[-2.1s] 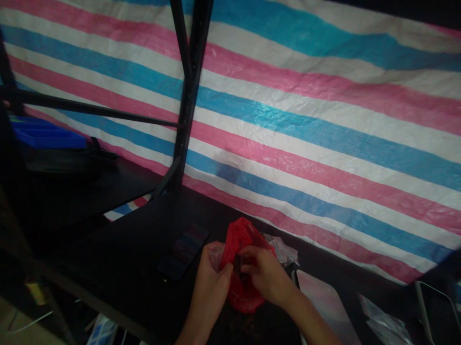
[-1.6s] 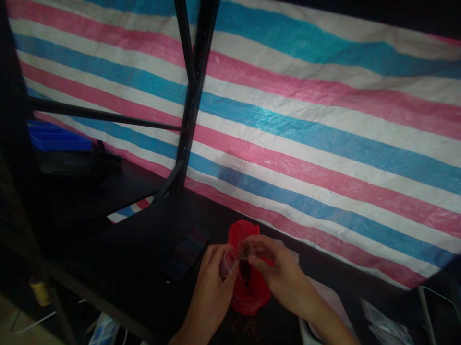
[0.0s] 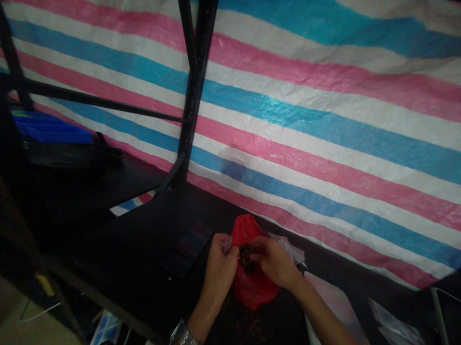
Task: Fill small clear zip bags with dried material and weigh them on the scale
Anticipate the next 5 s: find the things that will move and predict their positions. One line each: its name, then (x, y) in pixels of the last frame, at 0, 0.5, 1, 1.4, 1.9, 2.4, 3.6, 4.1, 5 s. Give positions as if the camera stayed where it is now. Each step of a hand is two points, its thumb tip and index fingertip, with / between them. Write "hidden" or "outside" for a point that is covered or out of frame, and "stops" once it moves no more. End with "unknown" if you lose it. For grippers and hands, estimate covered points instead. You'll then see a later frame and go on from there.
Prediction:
small clear scoop cup: (249, 255) (253, 249) (252, 238) (254, 262) (251, 258) (245, 252) (248, 260) (250, 253) (250, 261)
small clear zip bag: (225, 246) (236, 255) (234, 253) (229, 263) (224, 261) (229, 260) (215, 256) (223, 257) (221, 259)
left hand: (234, 246)/(232, 240) (242, 252)/(245, 251) (240, 249)/(243, 250) (229, 269)/(230, 267) (232, 256)/(231, 259) (237, 256)/(237, 259) (227, 251)/(225, 247) (233, 253)/(230, 255) (228, 259)/(229, 256)
right hand: (255, 257)/(245, 251) (258, 254)/(248, 245) (255, 244)/(242, 236) (263, 268)/(246, 263) (258, 262)/(248, 252) (249, 255)/(234, 247) (255, 269)/(242, 259) (250, 259)/(243, 248) (258, 260)/(245, 258)

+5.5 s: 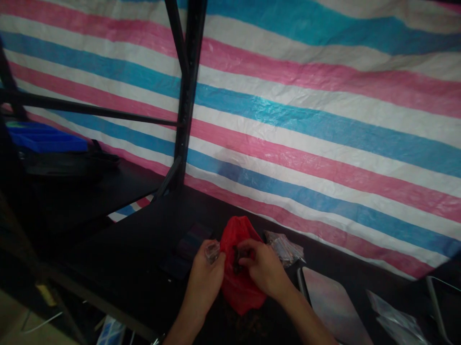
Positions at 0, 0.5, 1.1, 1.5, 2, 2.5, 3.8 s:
small clear scoop cup: (242, 255) (241, 244) (243, 240) (245, 253) hidden hidden hidden
small clear zip bag: (212, 254) (223, 258) (222, 257) (225, 256) (230, 254) (265, 268) (259, 264)
left hand: (225, 250)/(222, 247) (231, 253)/(232, 254) (229, 250)/(229, 251) (229, 250)/(230, 249) (231, 254)/(229, 241) (258, 279)/(246, 254) (245, 273)/(248, 252)
right hand: (245, 261)/(235, 251) (247, 251)/(234, 241) (248, 245)/(238, 234) (248, 257)/(240, 250) (246, 258)/(238, 254) (267, 249)/(265, 257) (264, 257)/(259, 260)

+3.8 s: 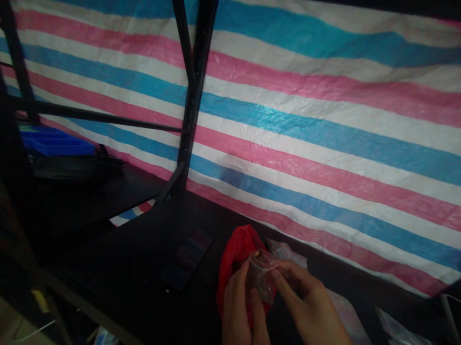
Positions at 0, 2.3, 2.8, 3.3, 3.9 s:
small clear zip bag: (261, 276) (340, 325) (340, 325) (349, 323) (268, 291)
right hand: (267, 269)/(261, 272) (405, 314)/(384, 306) (370, 301)/(355, 299) (357, 296)/(348, 300) (259, 255)/(253, 250)

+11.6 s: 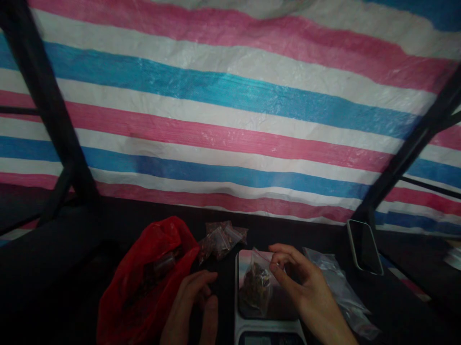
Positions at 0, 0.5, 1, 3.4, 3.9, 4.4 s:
small clear scoop cup: (165, 265) (165, 265) (165, 265) (165, 265) (163, 267) (153, 276)
small clear zip bag: (257, 285) (220, 298) (218, 296) (216, 239) stops
small clear zip bag: hidden hidden hidden (225, 322) (158, 335) outside
right hand: (270, 260)/(267, 254) (225, 279)/(230, 261) (221, 276)/(224, 261) (241, 312)/(225, 270) (160, 269)/(155, 269) (158, 281)/(145, 281)

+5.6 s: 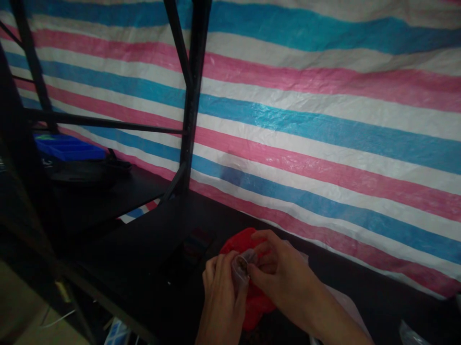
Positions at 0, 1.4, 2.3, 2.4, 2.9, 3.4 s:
small clear scoop cup: (247, 260) (252, 260) (247, 256) (248, 255) (248, 252) (238, 248)
small clear zip bag: (241, 271) (227, 265) (222, 256) (224, 255) (237, 262) (232, 262)
left hand: (242, 270)/(242, 256) (232, 274)/(228, 254) (233, 261)/(227, 249) (236, 257)/(230, 248) (238, 259)/(244, 249) (234, 258)/(238, 246)
right hand: (246, 264)/(243, 245) (262, 261)/(249, 254) (251, 264)/(243, 258) (252, 262)/(245, 256) (250, 262)/(244, 247) (247, 254)/(230, 243)

